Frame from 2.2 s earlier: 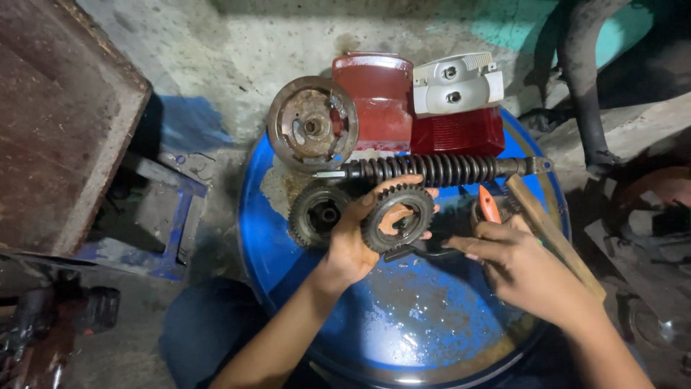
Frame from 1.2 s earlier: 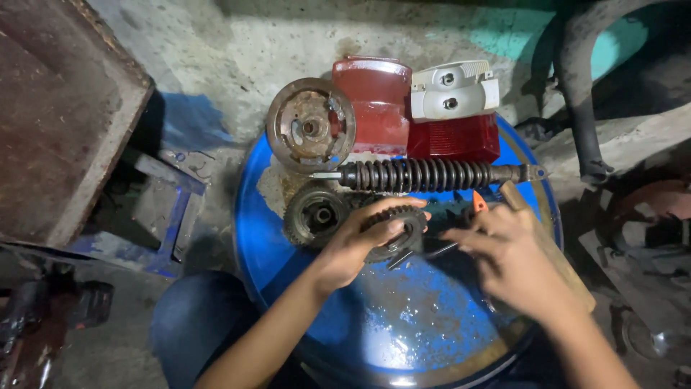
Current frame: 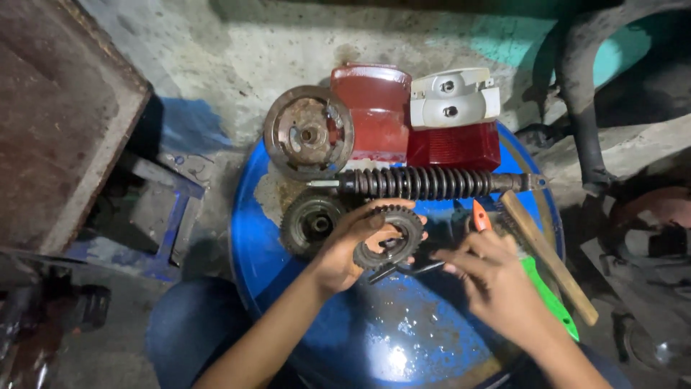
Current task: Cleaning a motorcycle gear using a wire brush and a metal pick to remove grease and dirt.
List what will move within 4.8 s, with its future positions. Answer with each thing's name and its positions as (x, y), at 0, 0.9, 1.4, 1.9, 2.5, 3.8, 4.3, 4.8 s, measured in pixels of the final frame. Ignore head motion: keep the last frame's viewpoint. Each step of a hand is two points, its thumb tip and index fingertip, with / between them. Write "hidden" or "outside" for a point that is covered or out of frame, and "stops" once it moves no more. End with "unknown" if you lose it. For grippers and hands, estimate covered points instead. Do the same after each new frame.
small black wire brush: (421, 269) (437, 251) (430, 264) (442, 255) (437, 250) (438, 259) (440, 261) (441, 236)
right hand: (466, 271)/(440, 255) (466, 247)/(453, 236) (451, 261)/(441, 252) (468, 251)/(457, 239) (475, 248)/(449, 229) (461, 254)/(450, 246) (464, 257)/(450, 247) (467, 233)/(459, 223)

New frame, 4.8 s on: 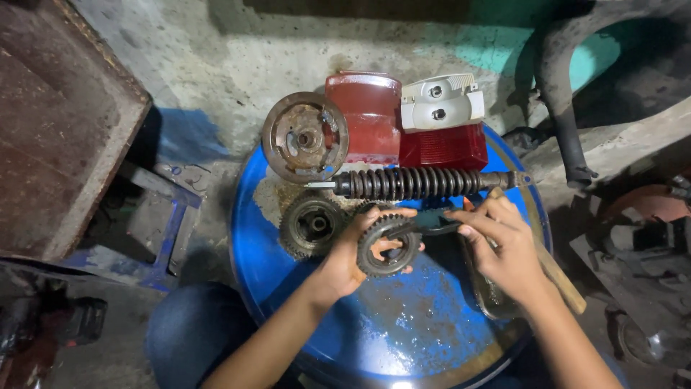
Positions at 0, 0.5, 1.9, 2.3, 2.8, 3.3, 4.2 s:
small black wire brush: (434, 230) (424, 242) (430, 236) (430, 234) (430, 234) (418, 242) (432, 230)
right hand: (458, 227)/(450, 217) (442, 238)/(435, 230) (456, 232)/(465, 237) (458, 233)/(464, 236) (455, 228)/(465, 238) (442, 238)/(447, 245) (457, 223)/(457, 225)

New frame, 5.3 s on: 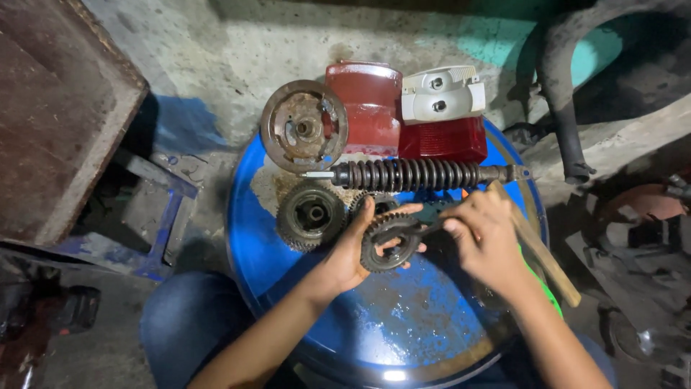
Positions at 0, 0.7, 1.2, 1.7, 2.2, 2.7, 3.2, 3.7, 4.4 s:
toothed metal ring gear: (391, 242) (385, 239) (388, 238) (386, 238) (386, 241) (391, 247) (394, 251) (385, 223) (369, 212)
small black wire brush: (425, 229) (430, 223) (427, 225) (417, 232) (428, 228) (420, 242) (428, 243) (410, 240) (419, 240)
left hand: (365, 200)/(420, 208) (360, 197)/(413, 205) (366, 198)/(414, 202) (369, 192)/(416, 205) (367, 189)/(418, 205) (382, 197)/(420, 212) (392, 204)/(424, 220) (379, 202)/(404, 184) (337, 188)/(379, 166)
right hand: (446, 224)/(443, 219) (452, 217)/(448, 214) (449, 221)/(445, 215) (433, 230)/(434, 219) (449, 223)/(449, 211) (437, 237)/(440, 228) (450, 236)/(449, 226) (431, 237)/(426, 231) (444, 238)/(440, 236)

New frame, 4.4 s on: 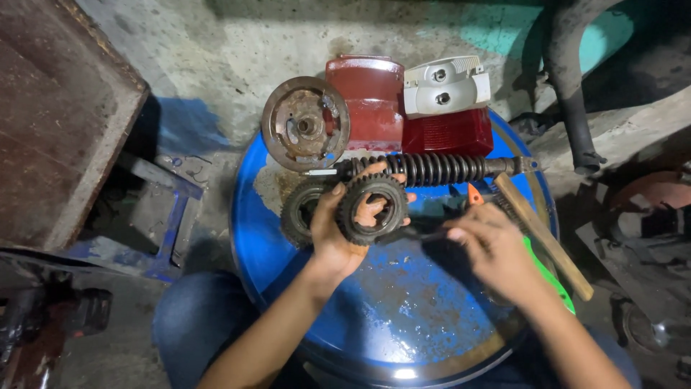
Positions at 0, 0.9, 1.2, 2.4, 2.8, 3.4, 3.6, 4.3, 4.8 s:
toothed metal ring gear: (373, 210) (374, 212) (376, 215) (391, 233) (405, 252) (406, 248) (401, 245) (380, 220) (393, 227)
small black wire brush: (424, 237) (428, 234) (419, 246) (447, 234) (444, 242) (429, 247) (438, 239) (428, 243) (417, 250)
left hand: (340, 187)/(382, 162) (348, 190)/(386, 165) (351, 191)/(390, 171) (380, 207)/(416, 197) (394, 211)/(435, 219) (390, 205)/(435, 214) (382, 205)/(429, 212) (351, 185)/(396, 177) (361, 187)/(412, 188)
right hand: (450, 234)/(446, 232) (451, 229)/(443, 220) (448, 236)/(442, 228) (483, 228)/(474, 218) (473, 236)/(465, 225) (454, 242)/(444, 230) (463, 232)/(454, 220) (451, 240)/(442, 236) (436, 246)/(431, 240)

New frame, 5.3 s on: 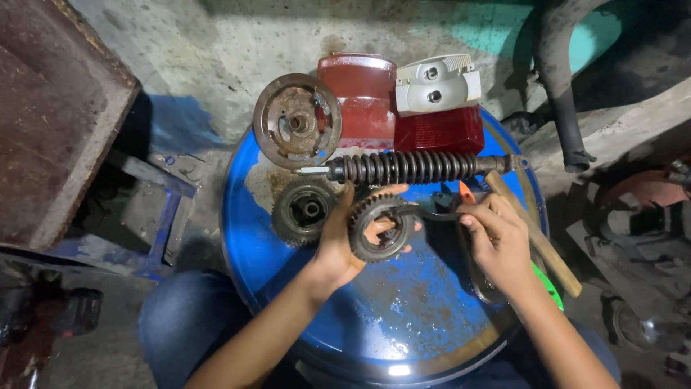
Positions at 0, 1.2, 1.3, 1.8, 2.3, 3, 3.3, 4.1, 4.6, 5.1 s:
toothed metal ring gear: (381, 228) (384, 230) (377, 225) (379, 223) (382, 231) (388, 230) (387, 233) (377, 225) (386, 242) (367, 218)
small black wire brush: (435, 216) (438, 218) (440, 222) (406, 245) (431, 213) (408, 245) (428, 212) (413, 253) (413, 231) (431, 219)
left hand: (348, 183)/(404, 188) (348, 187)/(405, 190) (342, 184)/(396, 183) (343, 183)/(391, 181) (353, 187)/(405, 194) (355, 188)/(405, 190) (356, 190)/(407, 193) (348, 182)/(397, 182) (361, 197)/(410, 203) (324, 177)/(383, 172)
right hand: (464, 215)/(455, 212) (466, 214)/(464, 219) (465, 219)/(464, 224) (424, 238)/(424, 245) (452, 207)/(455, 218) (427, 238)/(428, 241) (448, 207)/(449, 214) (430, 244)/(430, 244) (432, 230)/(431, 225) (456, 220)/(453, 218)

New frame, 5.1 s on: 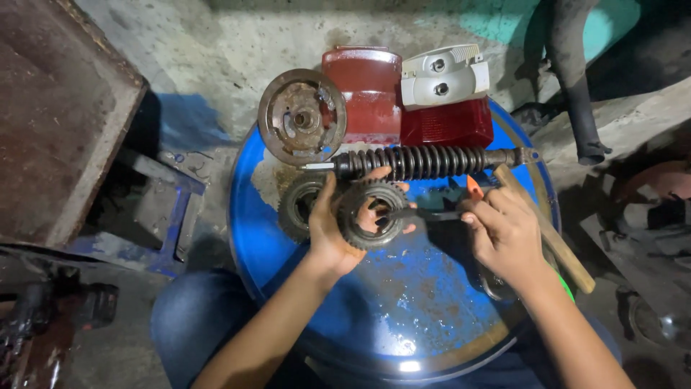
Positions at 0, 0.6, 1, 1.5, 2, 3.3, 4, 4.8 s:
toothed metal ring gear: (373, 214) (385, 221) (390, 228) (369, 212) (393, 226) (402, 231) (388, 225) (378, 213)
small black wire brush: (437, 215) (410, 239) (435, 209) (425, 234) (414, 228) (423, 223) (451, 209) (432, 239)
left hand: (329, 174)/(388, 168) (346, 186)/(398, 178) (351, 186)/(409, 183) (316, 174)/(384, 162) (343, 183)/(410, 180) (358, 188)/(417, 189) (368, 186)/(405, 180) (351, 178)/(391, 169)
right hand: (463, 216)/(460, 214) (430, 234)/(429, 227) (457, 208)/(458, 205) (450, 229)/(444, 227) (436, 225)/(433, 216) (445, 223)/(440, 223) (473, 215)/(468, 218) (454, 234)/(457, 247)

